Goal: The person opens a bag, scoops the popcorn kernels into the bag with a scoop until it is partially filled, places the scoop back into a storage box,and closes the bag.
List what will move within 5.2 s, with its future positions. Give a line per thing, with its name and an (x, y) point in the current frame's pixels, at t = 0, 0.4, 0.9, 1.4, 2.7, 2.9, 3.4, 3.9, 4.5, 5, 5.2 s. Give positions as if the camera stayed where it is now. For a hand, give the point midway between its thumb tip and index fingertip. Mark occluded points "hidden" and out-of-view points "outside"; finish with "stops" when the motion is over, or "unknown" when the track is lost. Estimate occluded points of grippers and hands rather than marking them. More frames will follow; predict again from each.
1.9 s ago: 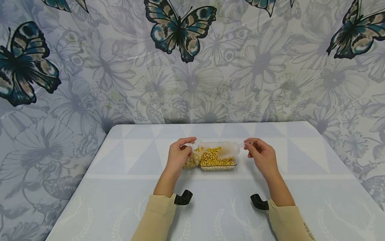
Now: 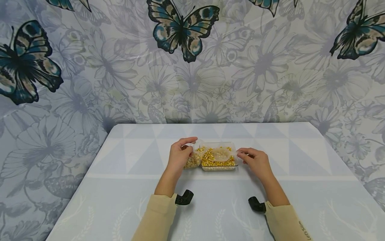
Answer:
translucent plastic scoop: (224, 155) (224, 154) (224, 154) (225, 152) (229, 141) (225, 143) (221, 144) (221, 144) (220, 145) (222, 144) (224, 143)
right hand: (238, 153) (240, 152) (242, 151) (244, 149) (250, 142) (246, 143) (241, 144) (241, 143) (240, 143) (241, 142) (245, 141)

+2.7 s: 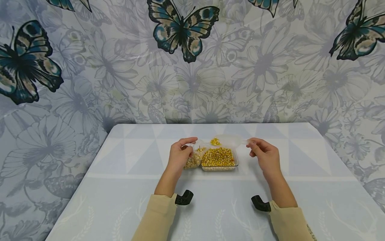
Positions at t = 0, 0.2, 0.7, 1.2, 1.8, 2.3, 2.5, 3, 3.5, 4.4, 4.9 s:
translucent plastic scoop: (229, 141) (225, 143) (222, 144) (224, 144) (223, 145) (225, 144) (227, 143) (233, 143) (228, 150) (223, 155) (221, 155)
right hand: (250, 142) (246, 143) (241, 144) (241, 143) (240, 143) (241, 142) (245, 141) (252, 139) (246, 143) (238, 151) (234, 153)

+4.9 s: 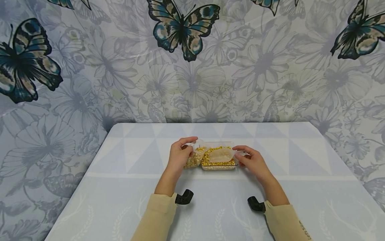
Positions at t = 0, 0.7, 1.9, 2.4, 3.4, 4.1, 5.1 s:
clear zip bag with kernels: (195, 156) (195, 156) (196, 156) (195, 156) (196, 155) (208, 158) (216, 164)
translucent plastic scoop: (222, 155) (248, 149) stops
clear storage box of popcorn kernels: (219, 159) (219, 158) (235, 154) (239, 153) stops
left hand: (194, 143) (194, 143) (194, 144) (194, 144) (192, 143) (206, 147) (210, 151)
right hand: (234, 153) (234, 153) (253, 150) (257, 148) (258, 142) (226, 153) (229, 155)

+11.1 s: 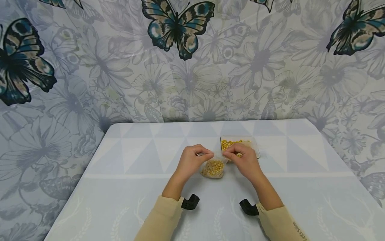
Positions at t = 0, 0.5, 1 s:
clear zip bag with kernels: (214, 167) (214, 165) (209, 159)
left hand: (213, 156) (205, 154) (202, 149)

